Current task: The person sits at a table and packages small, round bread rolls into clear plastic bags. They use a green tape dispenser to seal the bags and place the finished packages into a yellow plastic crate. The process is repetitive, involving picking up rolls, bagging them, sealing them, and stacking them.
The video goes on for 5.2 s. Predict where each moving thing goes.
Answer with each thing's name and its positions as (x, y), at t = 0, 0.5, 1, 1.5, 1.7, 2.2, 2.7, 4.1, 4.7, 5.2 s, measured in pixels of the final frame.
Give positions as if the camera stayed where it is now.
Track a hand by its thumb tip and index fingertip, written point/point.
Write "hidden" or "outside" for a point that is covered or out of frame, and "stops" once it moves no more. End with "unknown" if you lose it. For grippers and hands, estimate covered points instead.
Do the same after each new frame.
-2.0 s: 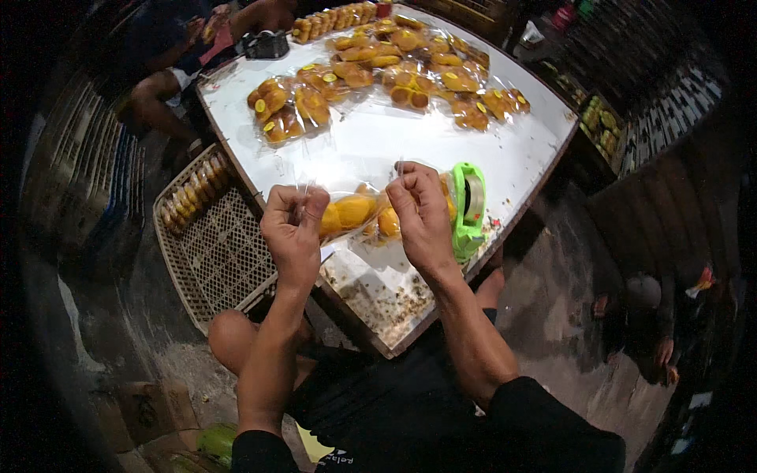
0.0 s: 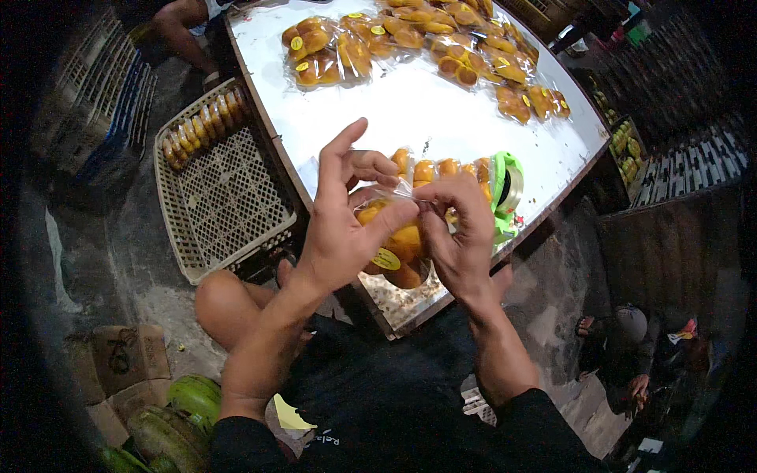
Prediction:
clear bag of bread rolls: (393, 240) (403, 200) (409, 205) (407, 228) (408, 237) (372, 167) stops
clear bag of bread rolls: (512, 103) (512, 103) (512, 103) (512, 103) (512, 103) (512, 103) (466, 112) (391, 227) (381, 232) (372, 237)
left hand: (406, 189)/(364, 129) (392, 188)/(384, 193) (370, 170)/(354, 160) (380, 193)/(367, 187) (398, 209)/(383, 196) (362, 173)/(345, 152) (334, 147)/(319, 133) (342, 151)/(344, 167) (362, 170)/(374, 175) (364, 188)/(348, 153)
right hand: (424, 206)/(423, 186) (422, 184)/(433, 188) (510, 221)/(505, 232) (443, 237)/(439, 242) (415, 227)/(418, 211) (480, 119)/(481, 114) (457, 105)/(458, 103) (454, 173)/(446, 173) (409, 179)/(421, 150) (384, 204)/(385, 178)

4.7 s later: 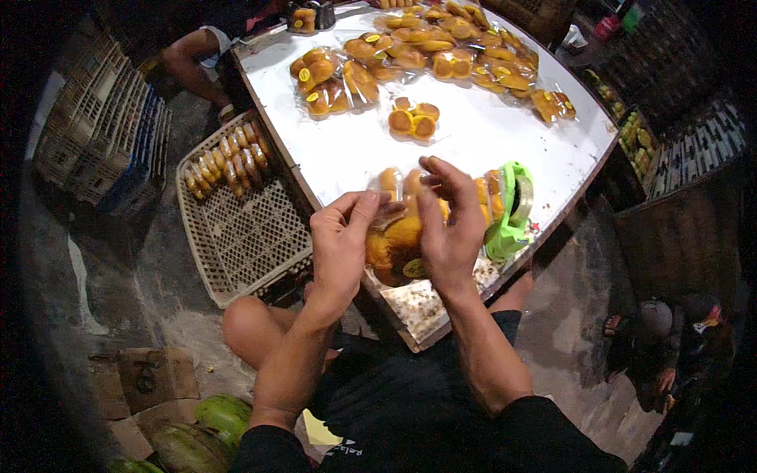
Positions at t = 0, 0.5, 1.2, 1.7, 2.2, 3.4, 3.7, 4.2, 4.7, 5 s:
clear bag of bread rolls: (396, 248) (388, 253) (376, 227) (408, 230) (412, 245) (362, 189) stops
clear bag of bread rolls: (413, 119) (413, 119) (413, 119) (413, 119) (413, 119) (413, 119) (380, 113) (380, 109) (383, 172) (401, 218)
left hand: (376, 194)/(387, 196) (378, 210)/(362, 179) (347, 202)/(333, 207) (390, 203)/(374, 207) (402, 220)/(387, 227) (354, 161)/(330, 146) (338, 169)/(310, 153) (336, 170)/(308, 147) (342, 159)/(364, 171) (351, 180)/(361, 177)
right hand: (417, 198)/(426, 170) (397, 222)/(396, 199) (417, 201)/(424, 186) (525, 218)/(522, 230) (420, 233)/(423, 225) (445, 111)/(445, 121) (392, 108)/(389, 112) (392, 126)/(402, 125) (402, 181)/(420, 148) (427, 201)/(426, 188)

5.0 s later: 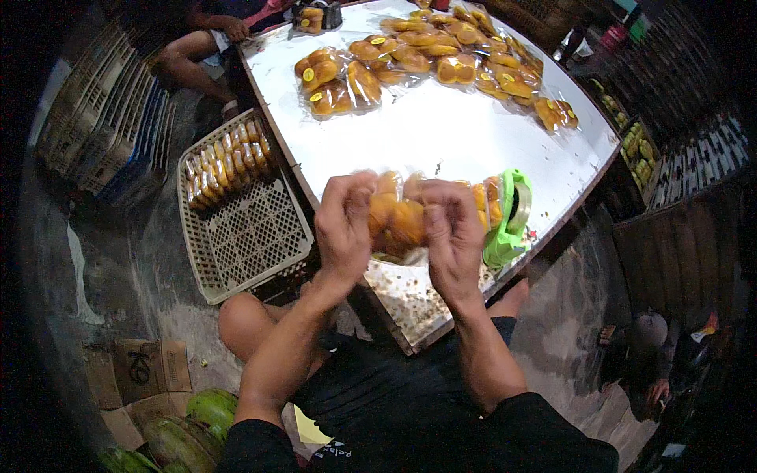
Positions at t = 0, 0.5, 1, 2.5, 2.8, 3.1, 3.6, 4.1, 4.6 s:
clear bag of bread rolls: (389, 193) (389, 193) (389, 193) (389, 193) (389, 193) (389, 193) (389, 193) (383, 193) (224, 177)
clear bag of bread rolls: (360, 191) (360, 191) (360, 191) (360, 191) (360, 191) (360, 191) (360, 191) (361, 189) (211, 184)
clear bag of bread rolls: (397, 222) (424, 266) (416, 241) (388, 251) (416, 249) (417, 251) (379, 262) (339, 177) (194, 187)
clear bag of bread rolls: (414, 199) (414, 199) (414, 199) (414, 199) (414, 199) (414, 199) (414, 199) (407, 195) (236, 166)
clear bag of bread rolls: (437, 205) (437, 205) (437, 205) (437, 205) (437, 205) (437, 205) (437, 205) (429, 198) (247, 156)
left hand: (349, 182)/(359, 180) (372, 194)/(382, 217) (399, 209)/(403, 201) (373, 214)/(361, 214) (398, 214)/(389, 210) (401, 215)/(393, 213) (359, 213)/(349, 203) (377, 206)/(329, 174) (222, 192)/(206, 186)
right hand: (424, 206)/(423, 193) (490, 209)/(482, 207) (447, 205)/(453, 189) (512, 232)/(521, 226) (523, 225)/(519, 241) (473, 256)/(471, 263) (399, 242)/(398, 228) (419, 209)/(445, 191) (240, 174)/(257, 134)

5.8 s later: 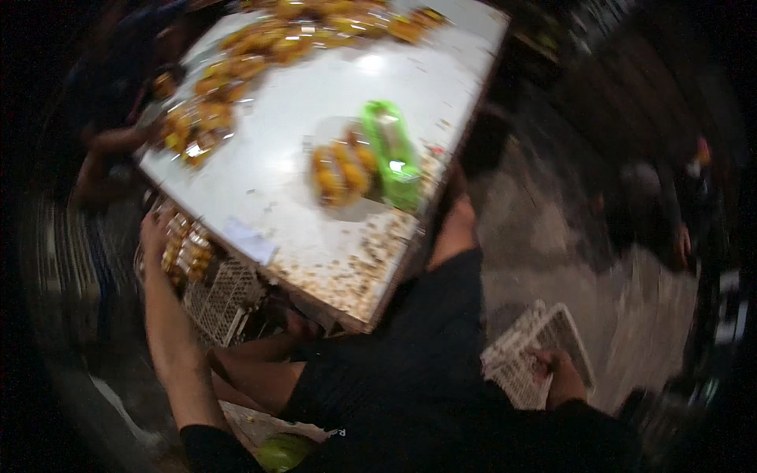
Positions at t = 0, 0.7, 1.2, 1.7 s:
small beige plastic basket: (538, 355) (555, 368) (568, 340) (729, 197)
left hand: (167, 208)/(159, 210) (172, 199)/(171, 211) (178, 227)/(177, 230) (174, 244)/(176, 247)
right hand: (525, 343)/(534, 357) (518, 319)/(508, 328) (610, 293)/(595, 300) (679, 105)/(668, 114)

